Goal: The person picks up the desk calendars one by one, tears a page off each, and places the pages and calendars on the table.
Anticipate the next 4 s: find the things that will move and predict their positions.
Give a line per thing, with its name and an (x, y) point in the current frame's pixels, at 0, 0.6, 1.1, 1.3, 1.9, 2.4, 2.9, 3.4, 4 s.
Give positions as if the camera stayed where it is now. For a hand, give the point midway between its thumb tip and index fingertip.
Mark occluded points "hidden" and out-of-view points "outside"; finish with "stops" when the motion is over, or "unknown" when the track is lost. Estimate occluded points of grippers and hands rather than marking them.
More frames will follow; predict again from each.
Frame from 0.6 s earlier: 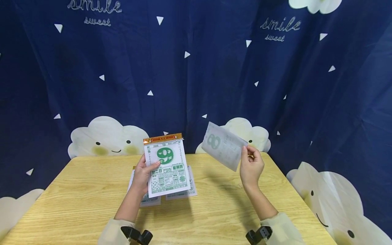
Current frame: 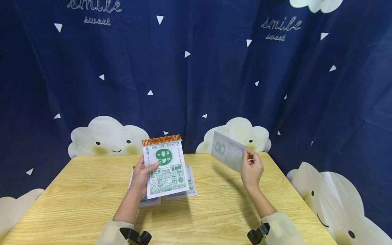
tear-off calendar showing a green 9: (165, 167) (162, 168) (160, 170) (159, 171) (157, 171) (155, 171) (154, 172) (147, 174) (135, 177)
calendar page with a green 8: (228, 151) (227, 159) (226, 160) (223, 162) (213, 174) (212, 177) stops
left hand: (158, 156) (156, 158) (152, 159) (152, 160) (150, 160) (148, 160) (147, 161) (141, 163) (130, 166)
right hand: (246, 151) (243, 156) (241, 157) (237, 159) (223, 171) (217, 180) (212, 189) (212, 194) (211, 194)

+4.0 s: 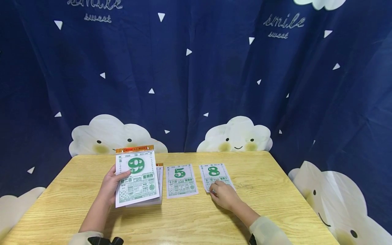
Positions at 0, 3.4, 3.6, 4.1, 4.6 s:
tear-off calendar showing a green 9: (137, 176) (103, 193) (103, 194) (103, 194) hidden
left hand: (131, 165) (97, 182) stops

